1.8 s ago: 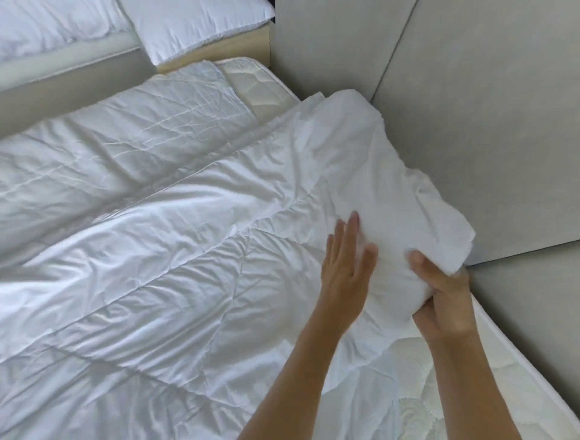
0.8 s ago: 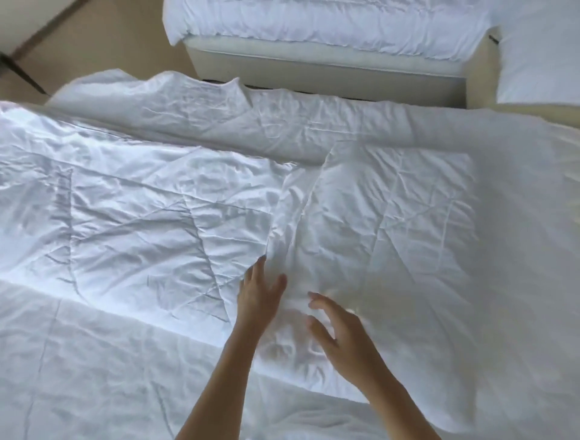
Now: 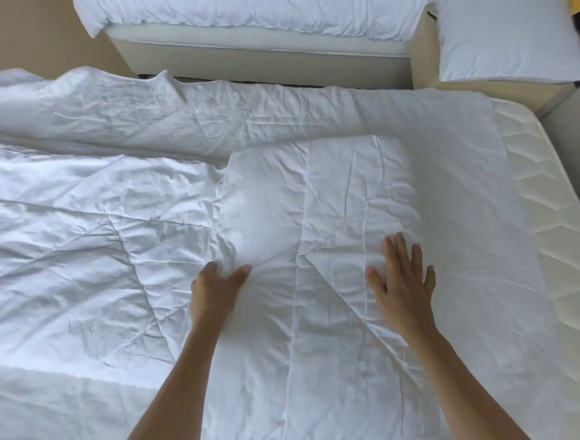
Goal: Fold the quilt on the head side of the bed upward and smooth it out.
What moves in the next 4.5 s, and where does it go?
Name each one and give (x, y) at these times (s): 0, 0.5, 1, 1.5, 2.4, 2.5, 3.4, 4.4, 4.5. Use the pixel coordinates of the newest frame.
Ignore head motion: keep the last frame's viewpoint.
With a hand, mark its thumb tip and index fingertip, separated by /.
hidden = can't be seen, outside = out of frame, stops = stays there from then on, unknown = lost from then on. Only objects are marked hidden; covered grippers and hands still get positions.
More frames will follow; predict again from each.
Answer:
white quilt: (245, 272) (257, 270) (249, 269) (254, 267) (234, 272) (226, 257) (63, 208) stops
left hand: (248, 263)/(223, 271) (264, 221)/(261, 222) (327, 298)/(322, 262) (280, 343)/(265, 305) (292, 250)/(274, 221) (282, 290)/(263, 259) unknown
right hand: (372, 269)/(388, 242) (376, 267)/(393, 244) (358, 295)/(373, 266) (371, 340)/(382, 312) (363, 237)/(370, 217) (364, 282)/(371, 259) unknown

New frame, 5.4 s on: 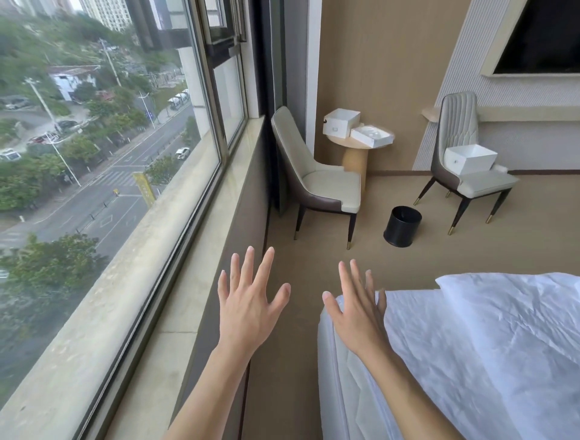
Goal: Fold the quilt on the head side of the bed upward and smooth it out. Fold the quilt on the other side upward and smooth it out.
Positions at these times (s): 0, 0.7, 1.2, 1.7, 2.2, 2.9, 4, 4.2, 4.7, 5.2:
white quilt: (526, 349) (526, 349) (526, 349) (526, 349) (526, 349) (526, 349) outside outside outside outside
left hand: (284, 284)/(266, 248) (295, 165)/(290, 149) (345, 148)/(345, 136) (422, 152)/(430, 148) (494, 192)/(511, 193) (570, 253)/outside outside outside outside outside
right hand: (329, 291)/(344, 262) (322, 175)/(335, 164) (363, 162)/(377, 157) (431, 174)/(449, 177) (478, 219)/(486, 236) (490, 271)/(477, 286) (546, 271)/(527, 281) (551, 275)/(531, 283) (579, 278)/(557, 280) (574, 287)/(539, 274)

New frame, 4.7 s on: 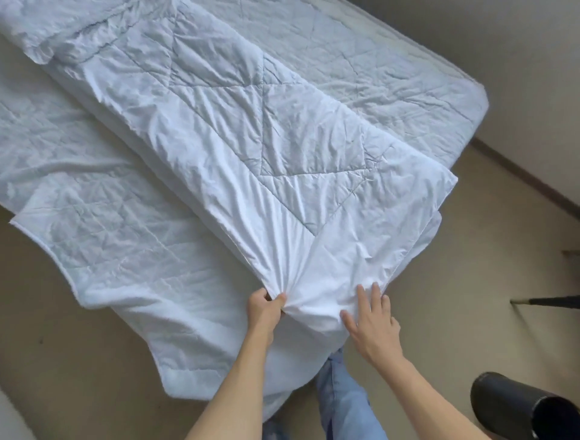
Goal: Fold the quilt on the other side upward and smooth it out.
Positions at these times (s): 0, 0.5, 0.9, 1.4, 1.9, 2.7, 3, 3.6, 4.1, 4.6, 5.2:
white quilt: (245, 145) (265, 152) (267, 168) (274, 173) (284, 183) (296, 197) (296, 195) (274, 184) (148, 69) (90, 35) (86, 16)
left hand: (282, 297)/(282, 298) (250, 260)/(247, 262) (308, 278)/(311, 253) (301, 295)/(313, 265) (302, 294)/(315, 263) (329, 314)/(342, 281) (316, 333)/(338, 304) (326, 276)/(336, 250) (161, 75)/(199, 74) (31, 14)/(76, 31) (101, 35)/(119, 26)
right hand: (344, 309)/(360, 286) (336, 301)/(374, 304) (334, 307)/(347, 318) (319, 305)/(328, 318) (320, 309)/(327, 316) (339, 311)/(345, 307) (333, 314)/(333, 310) (334, 297)/(343, 287) (175, 101)/(184, 101) (56, 42)/(57, 39) (128, 52)/(157, 47)

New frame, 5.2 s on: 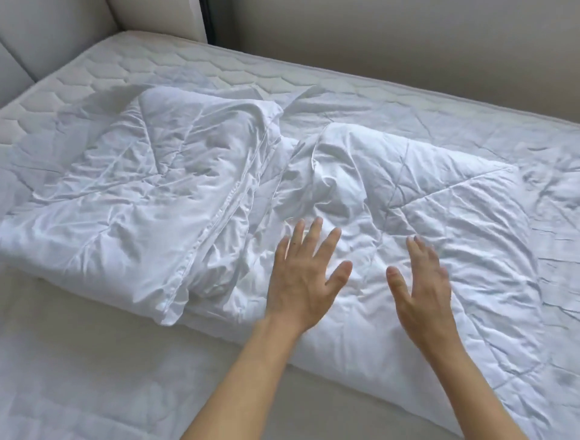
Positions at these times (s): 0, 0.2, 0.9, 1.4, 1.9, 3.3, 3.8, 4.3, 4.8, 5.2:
white quilt: (281, 231) (300, 235) (352, 226) (365, 222) (347, 242) (349, 258) (330, 257) (169, 192) outside (20, 118)
left hand: (346, 261)/(334, 227) (337, 276)/(327, 244) (361, 206)/(352, 184) (383, 169)/(370, 153) (362, 210)/(351, 187) (418, 342)/(408, 301) (456, 330)/(435, 288) (211, 155)/(249, 128) outside outside
right hand: (393, 268)/(408, 238) (420, 290)/(434, 265) (438, 211)/(449, 193) (432, 188)/(440, 175) (439, 211)/(448, 196) (564, 438)/(497, 411) outside/(539, 363) (286, 173)/(284, 137) outside outside/(2, 128)

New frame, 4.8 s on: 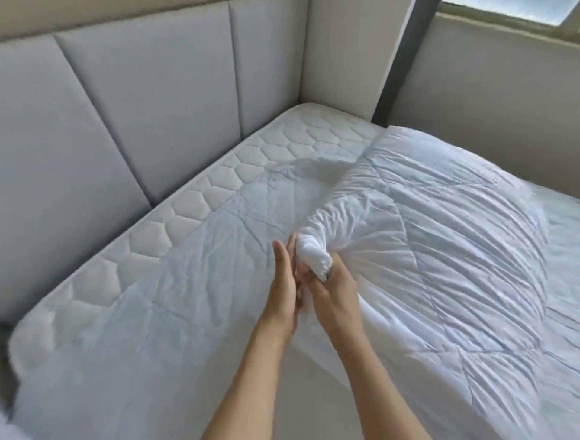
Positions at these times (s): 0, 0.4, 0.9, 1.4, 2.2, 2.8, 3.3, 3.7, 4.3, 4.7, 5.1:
white quilt: (430, 268) (433, 243) (418, 261) (411, 266) (412, 247) (413, 252) (415, 260) (406, 279) (406, 285) (401, 283) (391, 295)
left hand: (283, 236)/(308, 226) (346, 205)/(340, 188) (383, 275)/(380, 247) (381, 277)/(376, 251) (415, 202)/(409, 181) (414, 180)/(404, 167) (418, 198)/(408, 178) (375, 266)/(361, 244) (380, 206)/(351, 185) (369, 217)/(326, 211) (355, 224)/(321, 224)
right hand: (302, 260)/(305, 260) (387, 239)/(376, 233) (422, 291)/(441, 269) (412, 298)/(431, 279) (440, 214)/(456, 200) (474, 208)/(485, 202) (479, 214)/(488, 208) (444, 311)/(445, 301) (493, 282)/(529, 300) (496, 277)/(488, 297) (480, 302)/(484, 313)

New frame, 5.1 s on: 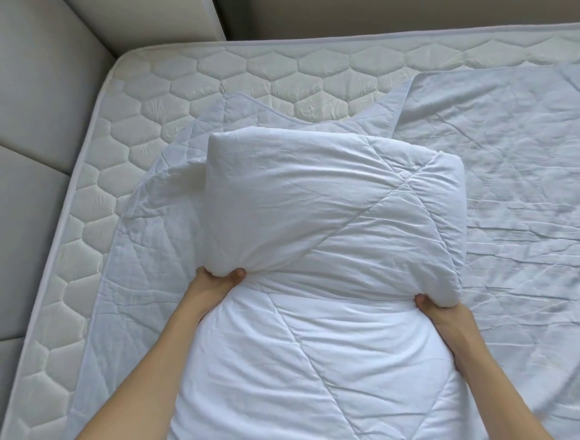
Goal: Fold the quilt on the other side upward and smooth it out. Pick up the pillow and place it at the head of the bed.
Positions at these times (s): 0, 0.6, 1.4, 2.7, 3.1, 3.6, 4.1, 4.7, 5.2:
white quilt: (331, 290) (290, 287) (77, 282) (83, 308) stops
left hand: (245, 266)/(214, 270) (171, 281)/(172, 278) outside outside unknown
right hand: (414, 296)/(423, 292) (380, 336)/(413, 327) (127, 270)/(144, 287) outside/(40, 343) unknown

